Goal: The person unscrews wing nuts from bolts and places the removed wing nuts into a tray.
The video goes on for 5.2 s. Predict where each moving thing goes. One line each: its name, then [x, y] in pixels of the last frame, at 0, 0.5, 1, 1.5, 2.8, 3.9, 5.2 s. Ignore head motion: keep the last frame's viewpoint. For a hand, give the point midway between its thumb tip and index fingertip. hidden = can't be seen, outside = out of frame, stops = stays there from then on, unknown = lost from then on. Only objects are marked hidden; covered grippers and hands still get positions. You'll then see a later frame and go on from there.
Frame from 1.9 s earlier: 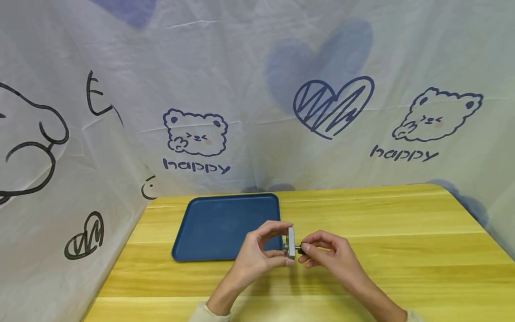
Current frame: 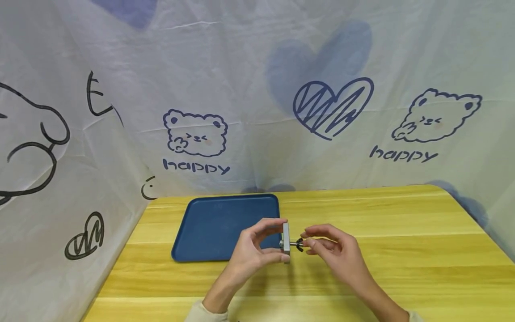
right hand: [302, 232] [299, 238] [300, 241] [299, 245] [302, 232] [298, 241] [301, 235]

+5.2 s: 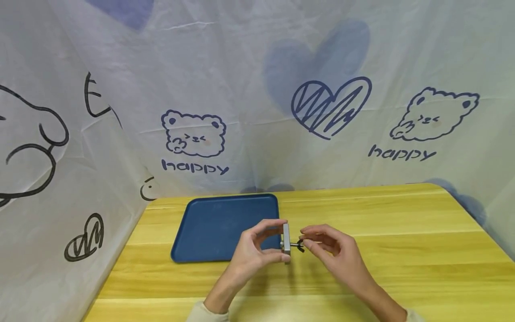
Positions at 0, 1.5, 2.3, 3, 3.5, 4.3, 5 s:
right hand: [300, 234] [297, 247] [298, 240] [297, 239] [298, 241] [296, 248] [301, 236]

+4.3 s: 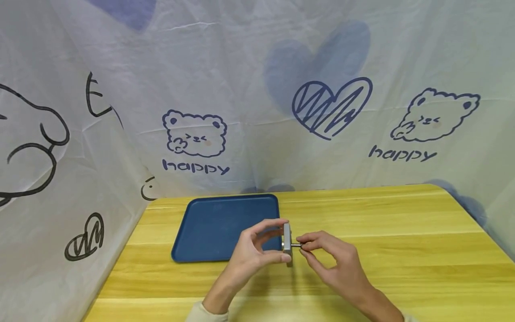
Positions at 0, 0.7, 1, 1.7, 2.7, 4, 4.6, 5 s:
right hand: [297, 248] [301, 236] [301, 232] [298, 242] [298, 247] [299, 240] [299, 241] [296, 246]

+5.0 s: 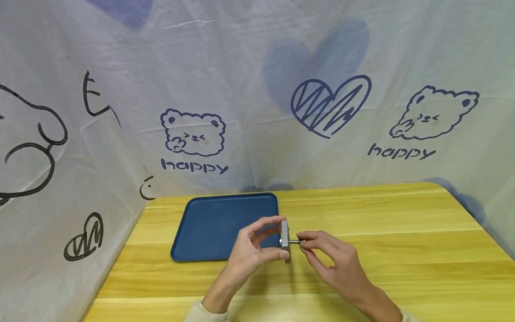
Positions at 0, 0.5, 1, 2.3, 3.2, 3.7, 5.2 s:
right hand: [296, 244] [295, 241] [302, 234] [297, 246] [302, 233] [301, 236] [296, 249]

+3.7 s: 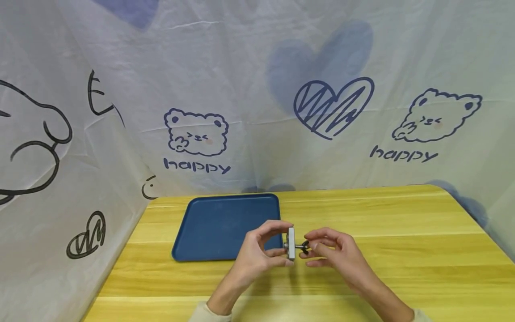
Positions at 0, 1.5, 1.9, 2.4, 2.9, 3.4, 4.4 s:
right hand: [303, 236] [298, 249] [296, 246] [303, 232] [302, 239] [300, 243] [301, 236]

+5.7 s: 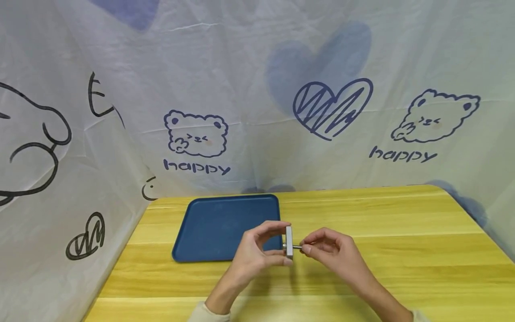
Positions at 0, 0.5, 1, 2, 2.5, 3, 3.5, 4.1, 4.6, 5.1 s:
right hand: [299, 239] [295, 242] [298, 242] [301, 241] [300, 241] [296, 248] [296, 247] [305, 229] [300, 237] [302, 240]

